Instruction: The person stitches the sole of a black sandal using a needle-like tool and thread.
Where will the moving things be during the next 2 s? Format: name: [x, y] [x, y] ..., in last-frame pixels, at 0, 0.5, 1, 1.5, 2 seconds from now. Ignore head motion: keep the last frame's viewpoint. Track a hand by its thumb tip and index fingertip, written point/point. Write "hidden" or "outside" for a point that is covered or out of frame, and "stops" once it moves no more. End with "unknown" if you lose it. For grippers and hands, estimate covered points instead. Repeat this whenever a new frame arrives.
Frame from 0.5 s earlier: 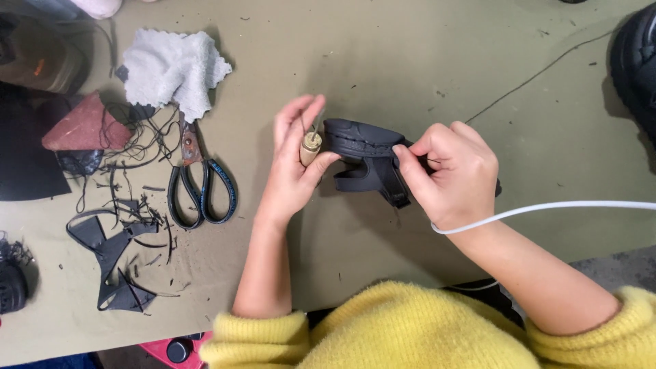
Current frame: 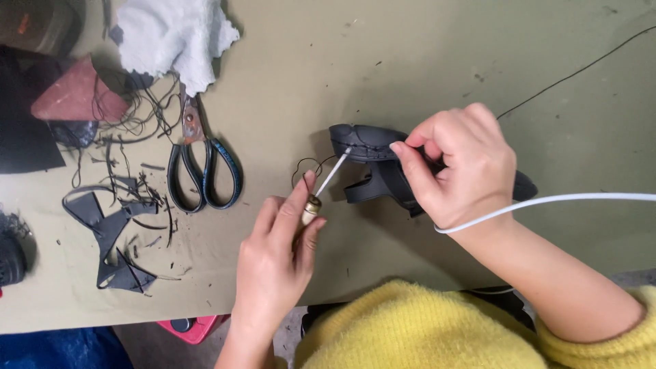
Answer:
wooden-handled stitching awl: [314, 204] [328, 194] [329, 191] [332, 183] [324, 182]
black stitching thread: [507, 112] [476, 124] stops
left hand: [318, 221]/[306, 177] [323, 215]/[326, 183] [300, 212]/[329, 180] [326, 199]/[332, 178] [307, 196]/[325, 175]
right hand: [404, 138]/[419, 158] [379, 155]/[379, 131] [379, 155]/[377, 133] [378, 156]/[376, 135] [386, 159]/[388, 157]

